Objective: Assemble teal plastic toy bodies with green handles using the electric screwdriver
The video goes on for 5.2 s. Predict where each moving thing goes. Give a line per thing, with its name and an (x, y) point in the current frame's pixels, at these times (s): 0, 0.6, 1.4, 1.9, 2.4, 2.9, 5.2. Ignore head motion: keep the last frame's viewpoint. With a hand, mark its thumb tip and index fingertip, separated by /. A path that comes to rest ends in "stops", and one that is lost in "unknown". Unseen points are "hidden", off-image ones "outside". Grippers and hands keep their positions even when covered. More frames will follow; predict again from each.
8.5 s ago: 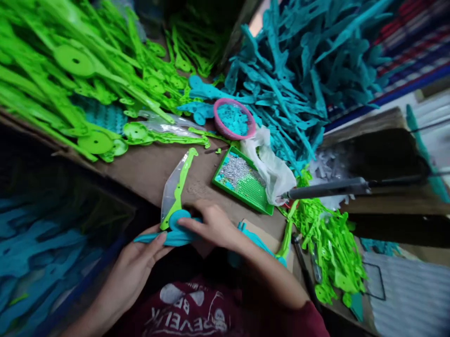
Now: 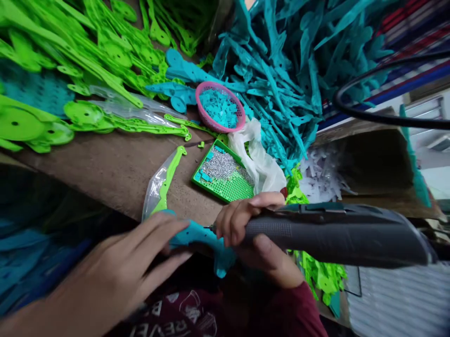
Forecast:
teal toy bow body with green handles: (207, 239) (231, 246) (205, 240) (204, 239) (203, 239) (211, 246) (208, 244)
gray electric screwdriver: (327, 234) (281, 187) (293, 193) (299, 201) (306, 211) (276, 187) hidden
left hand: (195, 244)/(204, 217) (222, 239)/(226, 230) (216, 265)/(226, 253) unknown
right hand: (262, 245)/(263, 207) (252, 184)/(254, 172) (258, 186)/(263, 174) unknown

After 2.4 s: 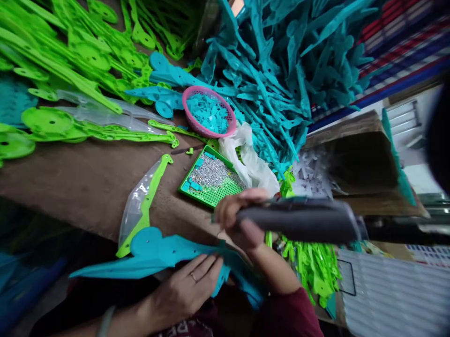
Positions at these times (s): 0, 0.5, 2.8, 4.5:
teal toy bow body with green handles: (193, 251) (202, 257) (199, 257) (217, 259)
gray electric screwdriver: (299, 221) (267, 192) hidden (272, 174)
left hand: (211, 285)/(222, 272) (214, 291)/(222, 281) (206, 292)/(220, 280) unknown
right hand: (243, 202)/(237, 181) (237, 192)/(239, 182) unknown

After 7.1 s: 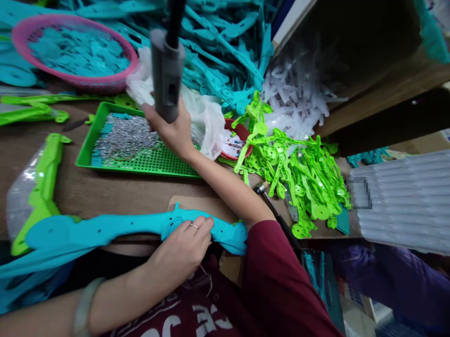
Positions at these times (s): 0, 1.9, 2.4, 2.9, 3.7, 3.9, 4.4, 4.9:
gray electric screwdriver: (167, 80) (273, 239) (269, 214) (261, 175) (187, 92) (186, 93) (220, 203) (212, 160)
left hand: (207, 236)/(210, 228) (211, 255)/(220, 236) (213, 257)/(218, 248) (218, 246)/(223, 233) (223, 248)/(229, 237) (221, 253)/(226, 247) (215, 253)/(221, 256) unknown
right hand: (147, 105)/(151, 97) (220, 234)/(228, 201) unknown

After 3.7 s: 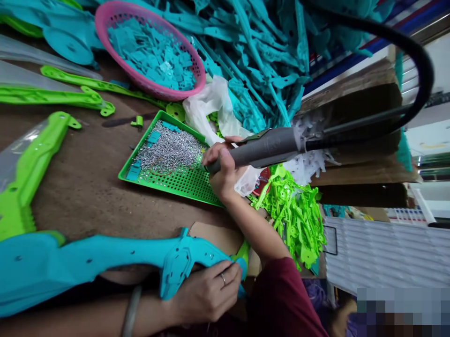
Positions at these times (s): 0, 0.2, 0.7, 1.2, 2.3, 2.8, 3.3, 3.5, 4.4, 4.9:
teal toy bow body with green handles: (151, 252) (150, 249) (142, 251) (144, 251) (147, 253) (146, 248) (149, 251) (151, 255) (158, 257) (158, 257)
gray electric screwdriver: (259, 150) (256, 149) (304, 292) (318, 256) (313, 187) (306, 186) (299, 184) (269, 143) (295, 137) (255, 141)
left hand: (235, 294)/(239, 281) (233, 299)/(235, 291) (224, 297)/(228, 299) unknown
right hand: (221, 148)/(224, 135) (227, 146)/(232, 134) (242, 289)/(248, 255) (248, 254)/(238, 229) (263, 183)/(267, 171) unknown

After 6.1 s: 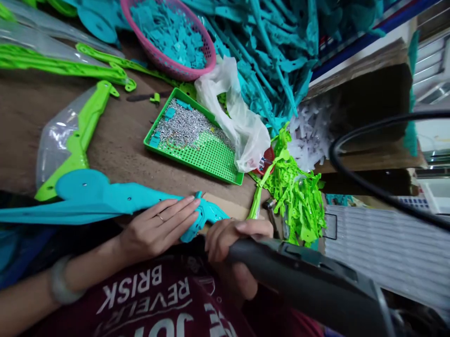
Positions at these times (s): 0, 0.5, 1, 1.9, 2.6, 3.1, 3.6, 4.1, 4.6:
teal toy bow body with green handles: (156, 200) (150, 203) (177, 223) (173, 214) (174, 223) (176, 228) (170, 198) (166, 198) (165, 200)
gray electric screwdriver: (306, 281) (269, 192) (251, 148) (280, 138) (280, 138) (280, 138) (299, 176) (273, 145) (284, 159)
left hand: (184, 228)/(198, 213) (177, 229)/(199, 219) (217, 258)/(231, 245) (223, 244)/(221, 244) (226, 260)/(219, 258) (232, 273)/(223, 261) (251, 251)/(241, 254) (230, 246)/(246, 242) (235, 246)/(246, 237)

